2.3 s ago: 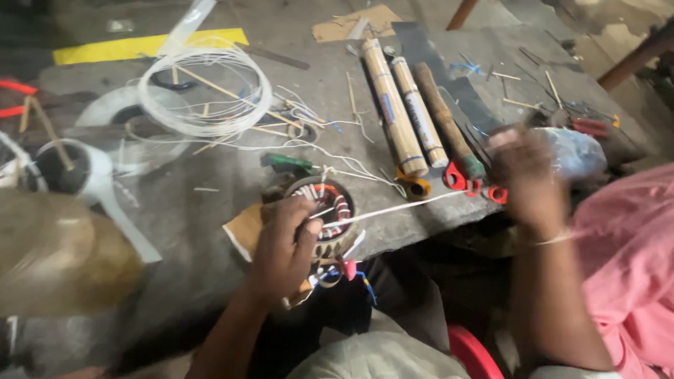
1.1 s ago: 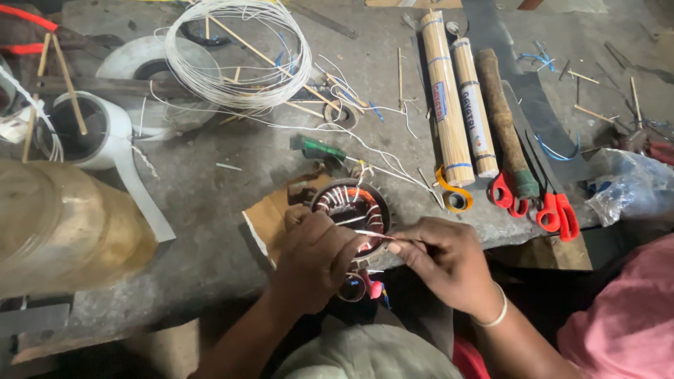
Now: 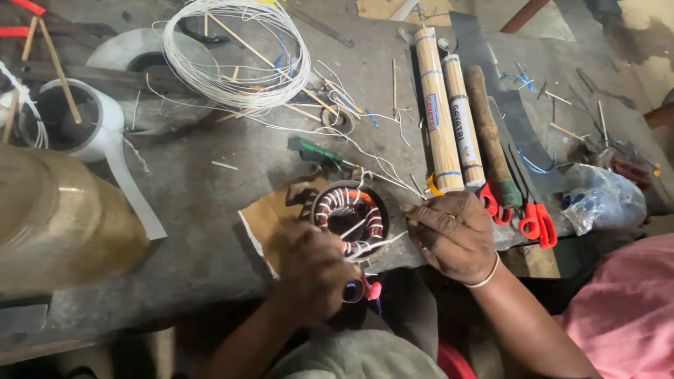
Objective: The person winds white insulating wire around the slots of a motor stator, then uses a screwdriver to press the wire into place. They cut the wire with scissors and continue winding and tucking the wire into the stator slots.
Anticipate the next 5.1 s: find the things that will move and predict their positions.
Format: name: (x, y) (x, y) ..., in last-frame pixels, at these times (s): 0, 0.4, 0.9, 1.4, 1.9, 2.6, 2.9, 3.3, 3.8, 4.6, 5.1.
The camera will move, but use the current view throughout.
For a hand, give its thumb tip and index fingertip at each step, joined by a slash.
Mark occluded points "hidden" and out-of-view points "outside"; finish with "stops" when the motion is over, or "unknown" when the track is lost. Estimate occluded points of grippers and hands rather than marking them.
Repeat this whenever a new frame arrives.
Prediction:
motor stator with copper windings: (349, 221) (349, 221) (351, 222) (352, 227) (353, 228) (354, 227) (350, 228) (341, 224) (331, 219) (341, 218) (342, 215)
length of white binding cord: (377, 244) (374, 260) (373, 261) (373, 261) (360, 232) (378, 216) (379, 216) (367, 218) (332, 199) (353, 183) (347, 189)
left hand: (349, 278)/(354, 271) (366, 291)/(371, 287) (375, 291)/(369, 282) (362, 289)/(368, 284) (346, 263)/(358, 239) (366, 187)/(382, 165) (367, 192)/(384, 166) (335, 205)/(327, 199) (163, 303)/(160, 284) (315, 209)/(311, 208) (341, 236)/(345, 226)
right hand: (411, 219)/(418, 229) (402, 220)/(402, 214) (395, 203)/(399, 196) (399, 205)/(394, 185) (379, 202)/(380, 189) (372, 190)/(369, 172) (370, 189)/(368, 174) (361, 187)/(364, 182) (350, 187)/(358, 181) (359, 184)/(351, 178) (362, 187)/(349, 180)

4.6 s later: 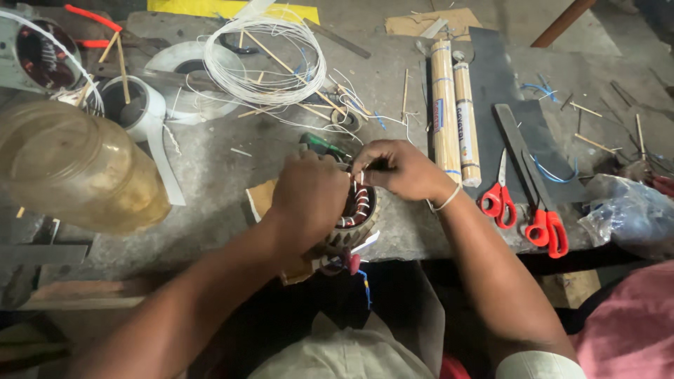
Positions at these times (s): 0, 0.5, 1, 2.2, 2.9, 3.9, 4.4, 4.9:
motor stator with copper windings: (343, 211) (341, 205) (331, 205) (324, 209) stops
length of white binding cord: (358, 179) (349, 182) (342, 192) (353, 201) (361, 202) (359, 200) stops
torn brown cardboard mat: (268, 208) (268, 208) (273, 181) (286, 160) stops
left hand: (321, 202)/(318, 201) (338, 224)/(344, 216) (322, 182)/(323, 181) (307, 188)/(308, 188) stops
right hand: (363, 181)/(355, 175) (364, 183)/(353, 175) (358, 195)/(358, 179) (389, 209)/(381, 200) (400, 207)/(390, 195) (377, 212)/(384, 210) (381, 208)/(382, 189) (387, 210)/(375, 195)

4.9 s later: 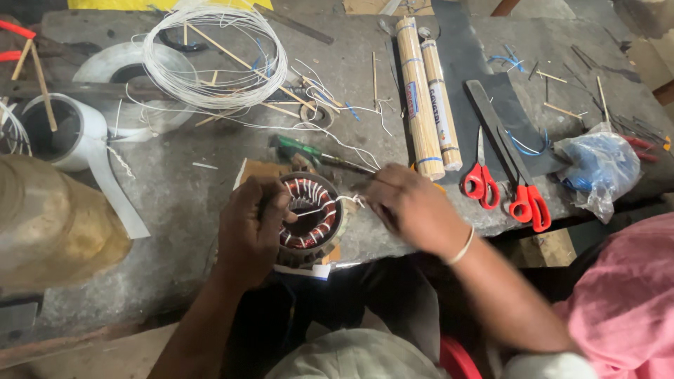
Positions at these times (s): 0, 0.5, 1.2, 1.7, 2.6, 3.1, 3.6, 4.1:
length of white binding cord: (339, 198) (331, 202) (340, 200) (342, 199) (336, 202) (368, 211) (346, 217) (359, 203)
left hand: (282, 194)/(282, 196) (284, 193)/(285, 193) (282, 195)/(283, 195) (281, 194)/(282, 196) (288, 191)/(290, 193) (318, 181)/(316, 186) (313, 185)/(311, 188) (324, 184)/(320, 182)
right hand: (371, 206)/(358, 192) (370, 209)/(357, 188) (376, 199)/(377, 187) (379, 204)/(381, 199) (359, 215)/(368, 205) (399, 180)/(388, 183) (353, 233)/(357, 224) (385, 197)/(378, 211)

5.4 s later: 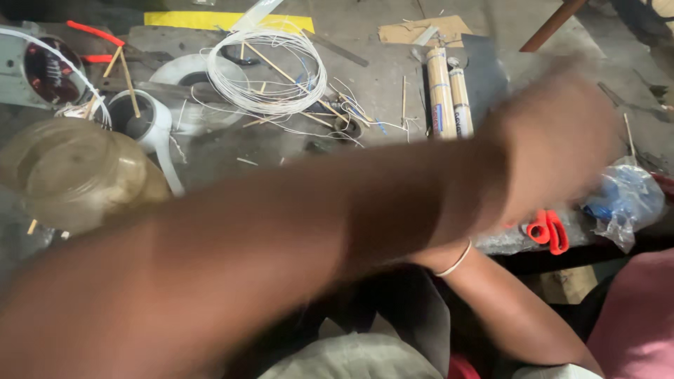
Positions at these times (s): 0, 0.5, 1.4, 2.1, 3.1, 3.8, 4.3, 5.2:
motor stator with copper windings: hidden (334, 219) (331, 218) (323, 217) stops
length of white binding cord: hidden (379, 203) (376, 200) (368, 214) (362, 219) (362, 226) (382, 233) (351, 212)
left hand: (558, 156)/(552, 152) (387, 208)/(378, 189) (355, 186)/(351, 191) (352, 199)/(359, 200) (353, 200)/(350, 202) (348, 231)/(364, 213) (363, 254)/(379, 246) (352, 225)/(346, 212)
right hand: (373, 226)/(363, 215) (385, 182)/(388, 187) (410, 192)/(404, 208) (419, 199)/(403, 213) (411, 201)/(408, 217) (370, 218)/(364, 219) (374, 221)/(364, 219) (360, 206)/(354, 215)

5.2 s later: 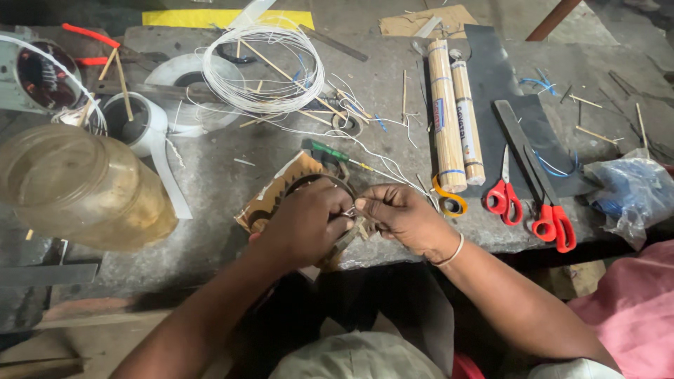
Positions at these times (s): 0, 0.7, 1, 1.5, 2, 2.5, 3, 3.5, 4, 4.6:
motor stator with copper windings: (317, 216) (317, 215) (316, 216) (317, 216) (317, 213) (318, 218) (318, 222) (321, 230) (320, 233) (316, 216)
length of white binding cord: (351, 212) (344, 215) (345, 204) (347, 202) (344, 215) (348, 214) (345, 218) (341, 225) (338, 230) (355, 219)
left hand: (352, 225)/(345, 212) (321, 220)/(330, 209) (340, 211)/(345, 193) (352, 221)/(340, 215) (324, 230)/(327, 227) (344, 191)/(340, 199) (343, 192)/(342, 198) (342, 190)/(338, 202) (343, 199)/(339, 210) (346, 207)/(341, 211)
right hand: (360, 205)/(354, 214) (355, 218)/(352, 222) (355, 208)/(353, 217) (357, 206)/(355, 215) (356, 215)/(357, 223) (359, 219)/(350, 221) (372, 234)/(356, 223) (382, 245)/(348, 226) (387, 247)/(352, 229) (370, 227)/(364, 223)

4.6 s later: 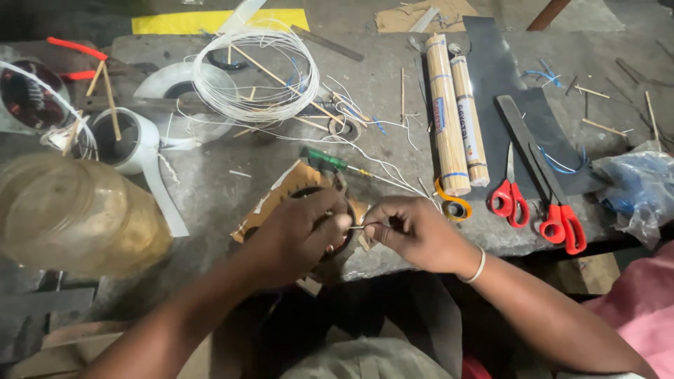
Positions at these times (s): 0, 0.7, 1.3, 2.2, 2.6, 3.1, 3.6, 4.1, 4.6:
length of white binding cord: (356, 227) (362, 206) (357, 212) (344, 224) (345, 230) (357, 230) (363, 223) (349, 223) (355, 210)
left hand: (346, 216)/(341, 221) (348, 214)/(365, 170) (350, 221)/(363, 188) (330, 193)/(333, 185) (335, 189)/(335, 181) (341, 219)/(346, 212) (357, 227)/(351, 220) (309, 243)/(311, 237) (330, 224)/(330, 227)
right hand: (372, 234)/(366, 230) (368, 213)/(362, 217) (370, 212)/(361, 218) (357, 263)/(358, 251) (354, 274)/(354, 260) (376, 243)/(384, 245) (374, 227)/(374, 226) (370, 219)/(382, 218) (348, 207)/(375, 220)

